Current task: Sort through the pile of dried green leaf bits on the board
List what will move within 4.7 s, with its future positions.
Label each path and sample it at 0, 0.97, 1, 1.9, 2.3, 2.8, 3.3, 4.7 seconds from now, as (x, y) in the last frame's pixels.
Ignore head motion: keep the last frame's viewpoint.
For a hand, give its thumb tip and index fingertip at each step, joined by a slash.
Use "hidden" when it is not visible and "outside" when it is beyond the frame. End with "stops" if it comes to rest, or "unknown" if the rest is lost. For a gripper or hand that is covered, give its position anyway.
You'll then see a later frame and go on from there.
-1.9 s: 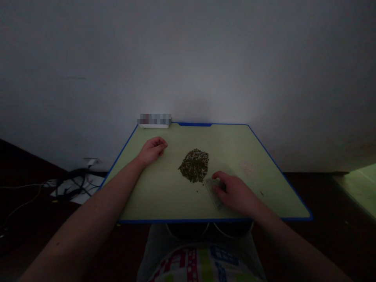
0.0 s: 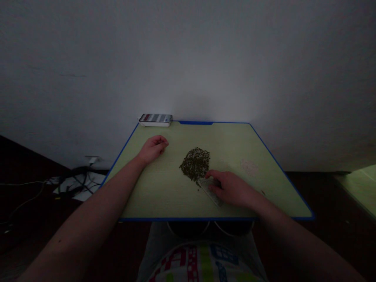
clear plastic scraper: (209, 188) (209, 186) (209, 186) (207, 183) (205, 183) (206, 181) (205, 181) (195, 201)
right hand: (212, 187)/(205, 179) (212, 184)/(204, 178) (212, 184)/(204, 178) (210, 183)/(203, 177) (208, 182)/(201, 176) (206, 180)/(198, 175) (207, 181)/(198, 176) (197, 198)/(187, 199)

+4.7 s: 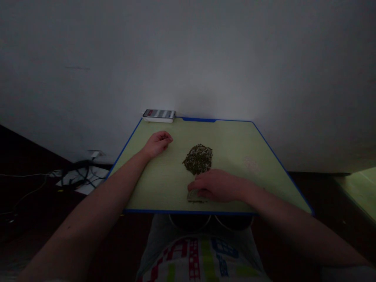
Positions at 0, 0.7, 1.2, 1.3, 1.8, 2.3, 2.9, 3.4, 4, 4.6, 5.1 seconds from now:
clear plastic scraper: (197, 195) (195, 205) (193, 208) (197, 205) (224, 184) (220, 175) (217, 177) (232, 174) (217, 184) (213, 180) (201, 187)
right hand: (200, 193)/(190, 194) (198, 204)/(188, 202) (195, 209)/(185, 208) (203, 204)/(192, 201) (227, 179)/(222, 169) (222, 171)/(217, 164) (221, 176)/(214, 169) (235, 173)/(229, 168) (220, 180)/(215, 173) (218, 176)/(211, 170) (205, 184)/(195, 181)

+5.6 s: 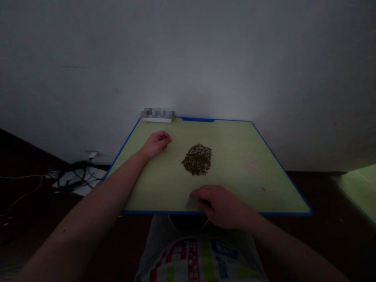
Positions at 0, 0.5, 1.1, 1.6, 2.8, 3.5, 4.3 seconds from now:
clear plastic scraper: (194, 204) (190, 191) (193, 184) (203, 182) (231, 169) (215, 183) (210, 182)
right hand: (201, 204)/(190, 198) (193, 201)/(189, 195) (196, 197)/(191, 186) (207, 195)/(201, 184) (232, 176)/(228, 168) (218, 194)/(212, 184) (214, 193)/(208, 183)

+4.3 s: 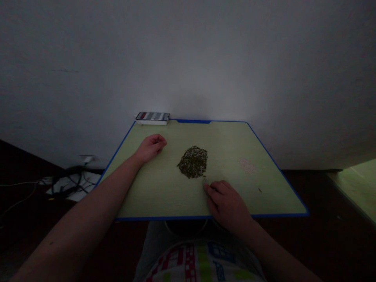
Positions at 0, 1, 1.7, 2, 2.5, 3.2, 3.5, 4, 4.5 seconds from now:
clear plastic scraper: (206, 185) (232, 168) (201, 187) (199, 185) (210, 184) (203, 183) (209, 183) (206, 182) (229, 170)
right hand: (210, 196)/(204, 186) (232, 174)/(230, 167) (204, 199)/(198, 190) (202, 196)/(197, 186) (212, 197)/(208, 186) (205, 194)/(200, 185) (211, 195)/(206, 186) (209, 192)/(203, 184) (229, 178)/(226, 171)

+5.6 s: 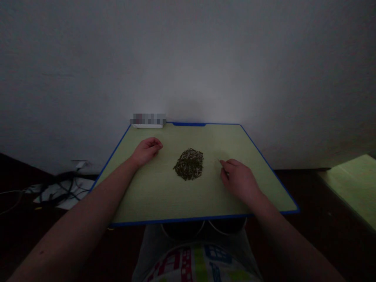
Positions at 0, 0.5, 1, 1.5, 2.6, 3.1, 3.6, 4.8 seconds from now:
clear plastic scraper: (220, 164) (223, 160) (209, 163) (209, 172) (209, 168) (210, 166) (209, 167) (214, 162)
right hand: (226, 168)/(221, 161) (227, 166)/(224, 163) (219, 162)/(210, 160) (216, 173)/(211, 172) (216, 170)/(215, 168) (217, 168)/(216, 166) (216, 169)/(215, 167) (219, 163)/(218, 161)

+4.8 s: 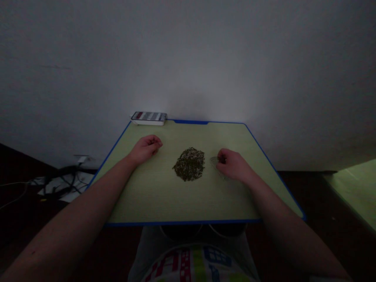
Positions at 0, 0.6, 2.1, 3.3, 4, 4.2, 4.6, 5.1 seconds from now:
clear plastic scraper: (216, 163) (220, 160) (218, 154) (212, 163) (211, 148) (211, 152) stops
right hand: (221, 164)/(220, 162) (223, 161)/(223, 159) (220, 151)/(215, 154) (219, 163)/(212, 165) (216, 150)/(212, 149) (216, 153)/(211, 152) stops

